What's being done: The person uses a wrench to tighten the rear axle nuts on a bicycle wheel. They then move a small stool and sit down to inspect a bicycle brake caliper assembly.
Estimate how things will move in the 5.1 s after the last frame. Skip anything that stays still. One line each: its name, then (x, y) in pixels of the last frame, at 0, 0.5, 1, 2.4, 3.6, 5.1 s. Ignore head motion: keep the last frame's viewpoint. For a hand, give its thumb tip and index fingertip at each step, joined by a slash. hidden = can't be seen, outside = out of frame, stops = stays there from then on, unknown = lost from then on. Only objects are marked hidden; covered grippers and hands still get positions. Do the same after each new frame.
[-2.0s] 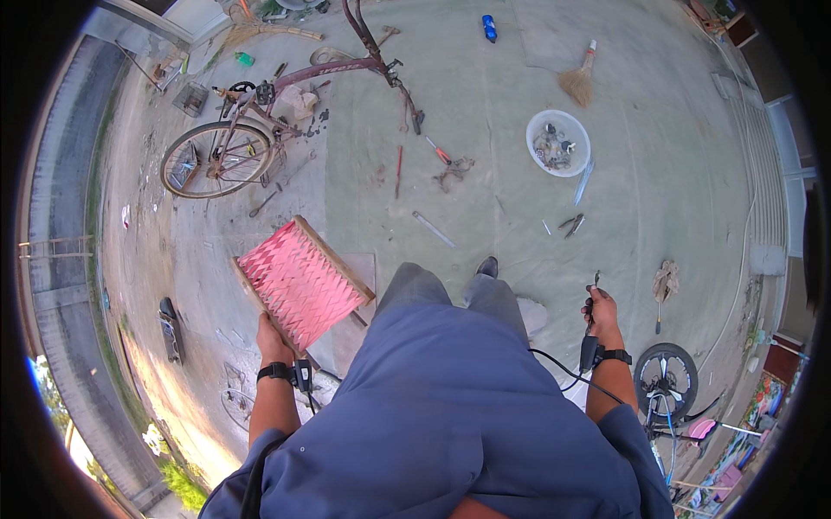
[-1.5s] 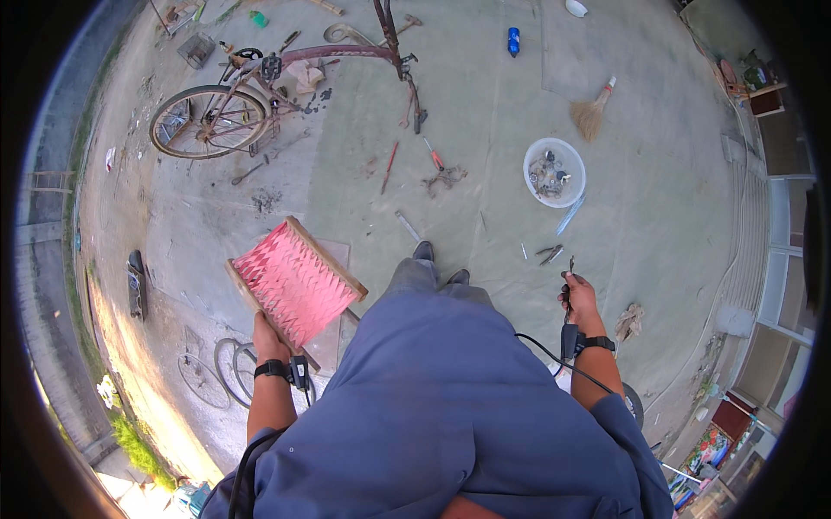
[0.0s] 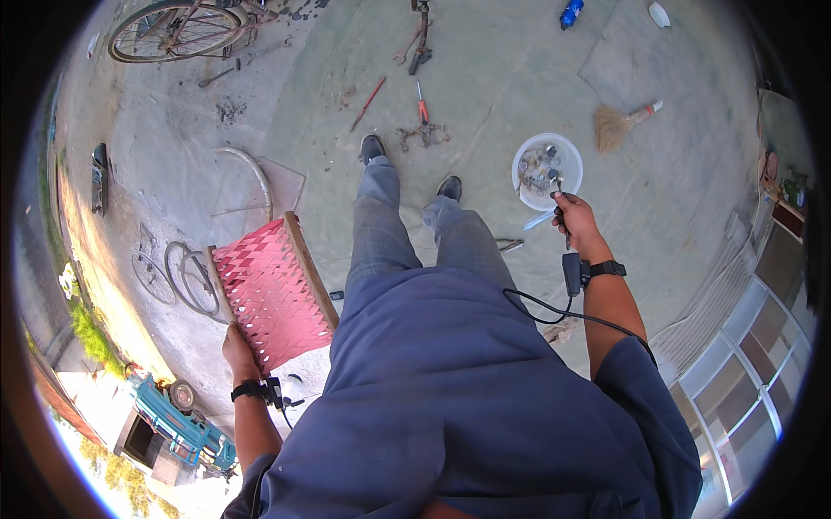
small wooden stool with pink woven seat: (273, 293) (273, 255) (337, 225) (411, 195) stops
small silver wrench: (562, 208) (488, 120) (447, 95) stops
rusty brake caliper with long bolt: (434, 134) (434, 134) (434, 134) (434, 134) (427, 127) (426, 92)
left hand: (231, 322)/(244, 325) (258, 278)/(254, 290) (358, 280)/(352, 279) (337, 212)/(333, 213) (344, 92)/(344, 86) (407, 99)/(411, 94)
right hand: (556, 193)/(552, 198) (509, 132)/(507, 144) (469, 120)/(470, 126) (455, 117)/(463, 116) (436, 136)/(436, 133) (455, 89)/(444, 92)

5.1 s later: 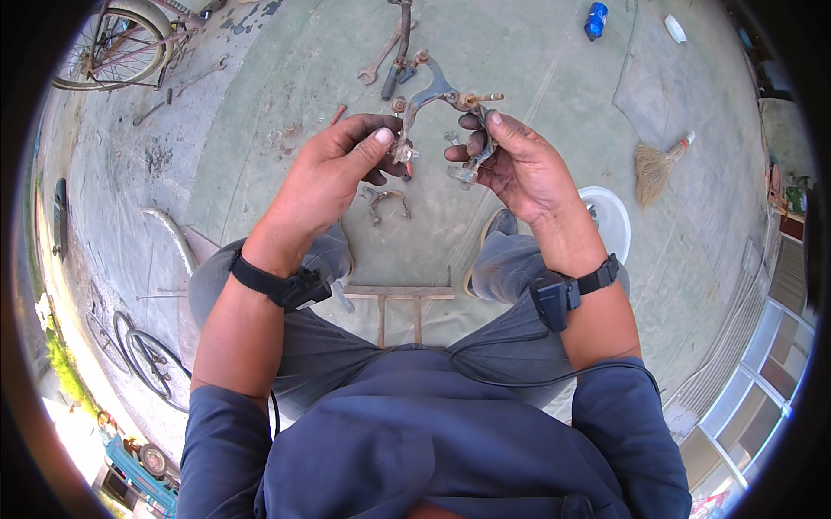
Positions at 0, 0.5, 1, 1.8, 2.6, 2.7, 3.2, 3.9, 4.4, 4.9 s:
rusty brake caliper with long bolt: (444, 104) (440, 110) (437, 108) (437, 117) (437, 129) (437, 129) (439, 128) (436, 126) stops
left hand: (387, 134)/(396, 125) (388, 144)/(407, 134) (395, 152)/(404, 134) (398, 174)/(404, 142) (404, 182)/(408, 148) (403, 182)/(407, 148) (405, 185)/(408, 150) (406, 185)/(410, 147) (394, 170)/(402, 143) unknown
right hand: (496, 112)/(467, 121) (488, 116)/(460, 126) (487, 115)/(458, 126) (470, 123)/(449, 123) (472, 127)/(454, 114) (471, 127)/(454, 115) (471, 127)/(455, 115) (465, 129)/(444, 116) (452, 132)/(439, 122) (456, 129)/(444, 120)

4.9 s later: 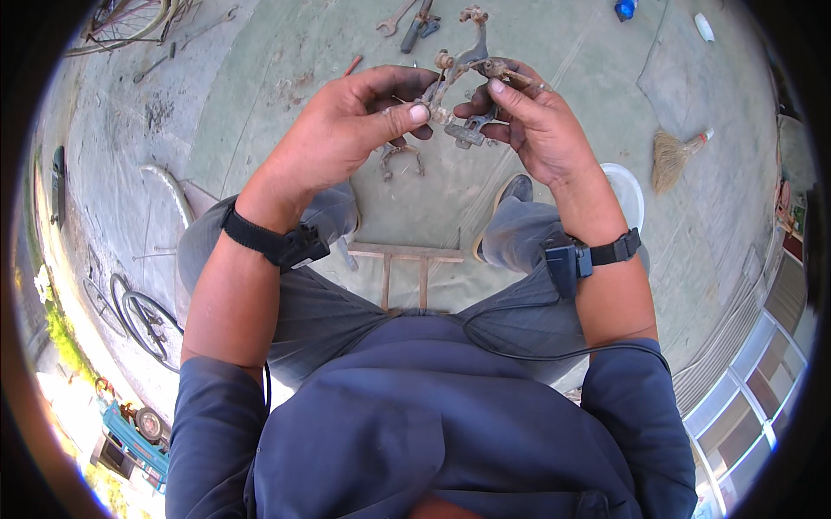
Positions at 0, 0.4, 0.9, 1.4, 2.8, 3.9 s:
rusty brake caliper with long bolt: (465, 73) (463, 75) (464, 78) (464, 79) (462, 78) (465, 113)
right hand: (494, 79)/(480, 70) (492, 81)/(479, 71) (491, 81)/(478, 74) (490, 81)/(477, 75) (487, 84)/(478, 74) (490, 90)/(460, 82)

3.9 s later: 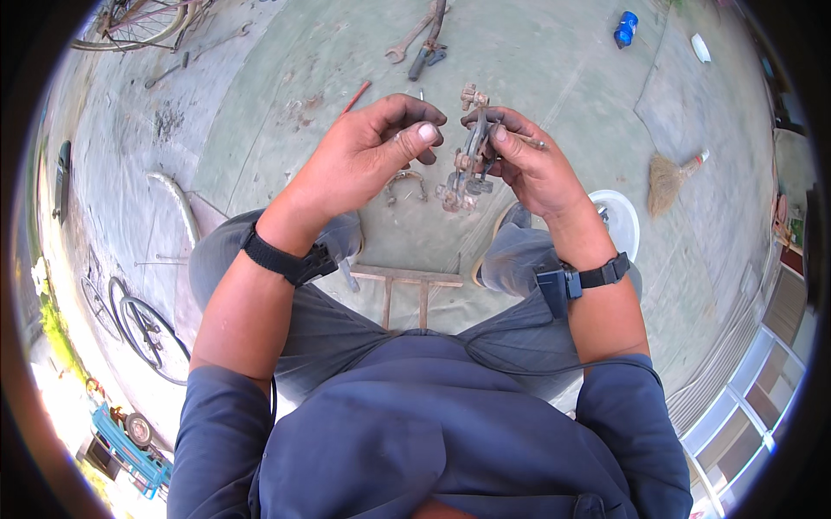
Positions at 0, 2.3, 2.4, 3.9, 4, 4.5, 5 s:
rusty brake caliper with long bolt: (471, 145) (458, 131) (457, 131) (441, 173) (441, 174) (427, 161) (428, 157)
left hand: (434, 130)/(439, 122) (411, 111)/(426, 107) (412, 112)/(425, 108) (426, 150)/(426, 147) (424, 146)/(425, 144) (397, 112)/(403, 113) (391, 103)/(404, 102)
right hand: (495, 125)/(467, 115) (476, 151)/(469, 115) (474, 151)/(469, 115) (419, 206)/(433, 128) (419, 210)/(434, 127) (421, 235)/(446, 113) (429, 217)/(446, 108)

